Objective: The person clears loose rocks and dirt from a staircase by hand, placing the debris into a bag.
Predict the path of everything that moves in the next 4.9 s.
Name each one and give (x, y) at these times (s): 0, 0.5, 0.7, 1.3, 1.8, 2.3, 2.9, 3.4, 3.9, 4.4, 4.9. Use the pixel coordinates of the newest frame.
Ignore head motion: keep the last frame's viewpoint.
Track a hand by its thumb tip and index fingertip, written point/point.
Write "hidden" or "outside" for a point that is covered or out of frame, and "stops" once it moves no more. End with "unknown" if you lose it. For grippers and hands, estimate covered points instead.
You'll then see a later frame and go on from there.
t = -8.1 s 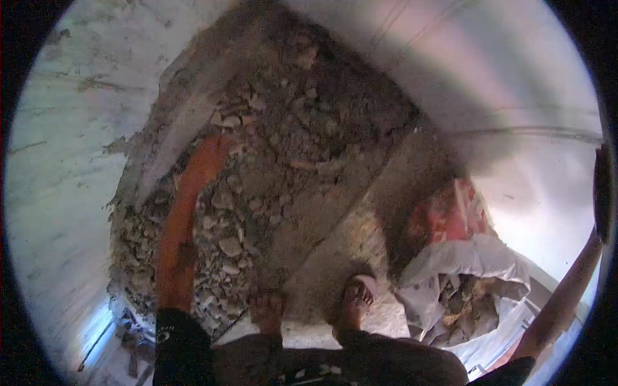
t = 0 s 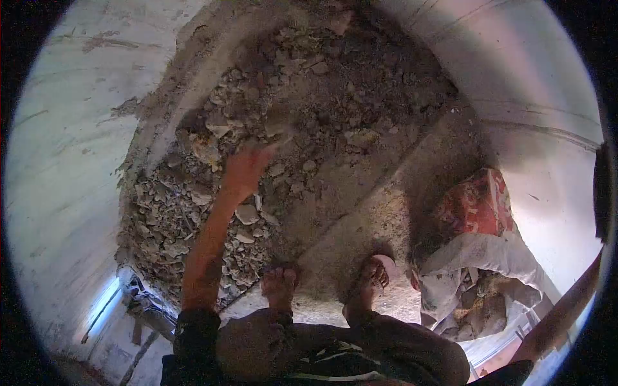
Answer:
trowel with orange handle: hidden hidden (265, 176) (253, 203) (253, 203) (252, 201) (251, 220) (277, 198) (215, 278) (241, 282) (240, 276)

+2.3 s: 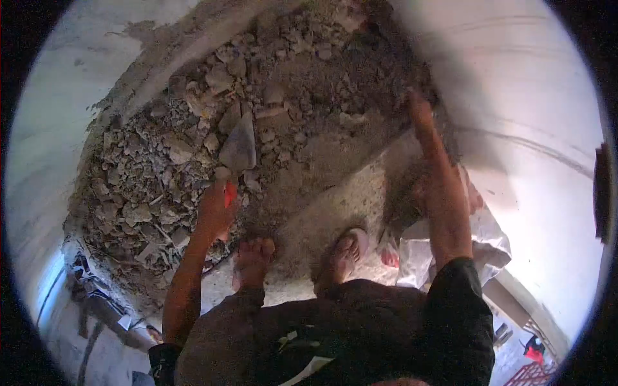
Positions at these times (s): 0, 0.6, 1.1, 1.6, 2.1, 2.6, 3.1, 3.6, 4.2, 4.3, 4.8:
trowel with orange handle: (233, 167) (229, 186) (262, 165) (182, 251) (210, 256) (211, 248) stops
white and red woven sack: (468, 241) (468, 241) (468, 241) (468, 241) (468, 241) (468, 241) (468, 241) (424, 252) (405, 249) (466, 227) (429, 231)
brown concrete chunk: hidden hidden hidden hidden hidden (224, 127) (443, 253) hidden hidden hidden hidden
rounded grey rock: hidden hidden hidden hidden hidden hidden hidden (151, 176) (326, 382) (358, 385) hidden
left hand: (237, 201)/(225, 181) (224, 211)/(212, 192) (266, 174)/(261, 179) (179, 257)/(183, 260) (192, 262)/(171, 243) (196, 181)/(182, 160) (188, 171)/(181, 151) (156, 183)/(148, 161) outside/(354, 364) outside/(393, 367) (402, 276)/(413, 252)
right hand: (410, 91)/(401, 101) (420, 111)/(418, 117) (324, 106)/(335, 109) (243, 147)/(257, 123) (269, 132)/(289, 105) (222, 138)/(224, 101) (402, 247)/(437, 243) (360, 258)/(368, 244) (408, 282)/(446, 278) (426, 284)/(456, 293) (433, 322)/(453, 303)

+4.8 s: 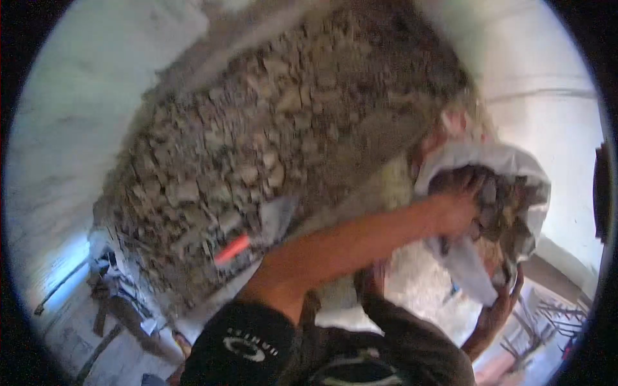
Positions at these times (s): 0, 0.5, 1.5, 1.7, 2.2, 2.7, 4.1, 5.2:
handful of stones and dirt: hidden (271, 65) (271, 65) (273, 56) (308, 71) (299, 110) hidden hidden
handful of pale rubble pieces: hidden hidden hidden hidden hidden hidden (277, 177) (498, 217)
left hand: (469, 233)/(474, 210) (267, 95)/(255, 69) (277, 84)/(277, 60) (278, 69)/(271, 50) (307, 81)/(298, 54) (296, 119)/(287, 100) (265, 186)/(273, 160) (479, 240)/(503, 225)
right hand: (505, 284)/(520, 262) (441, 148)/(442, 105) (328, 34)/(338, 26) (354, 49)/(358, 51) (318, 81)/(325, 63) (301, 113)/(312, 112) (278, 196)/(291, 164) (465, 279)/(481, 251)

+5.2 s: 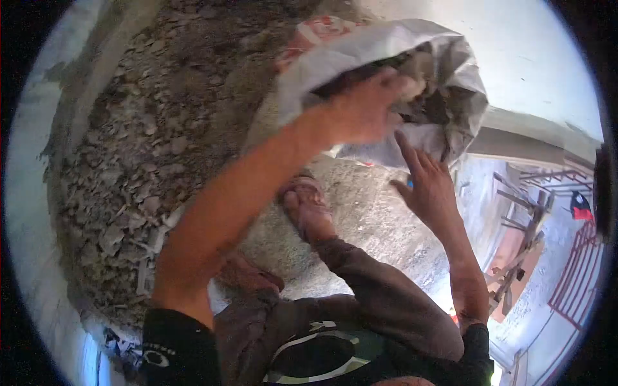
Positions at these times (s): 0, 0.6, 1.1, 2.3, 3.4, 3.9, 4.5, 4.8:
left hand: (400, 123)/(421, 93) (174, 99)/(178, 91) (200, 79)/(199, 68) (181, 73)/(174, 64) (173, 103)/(172, 78) (173, 98)/(168, 77) (172, 95)/(165, 83) (171, 99)/(166, 86)
right hand: (410, 176)/(410, 135) (436, 172)/(439, 159) (485, 190)/(495, 176) (389, 208)/(394, 205) (340, 189)/(341, 187) (289, 217)/(279, 202) (190, 88)/(191, 71) (187, 93)/(195, 69)

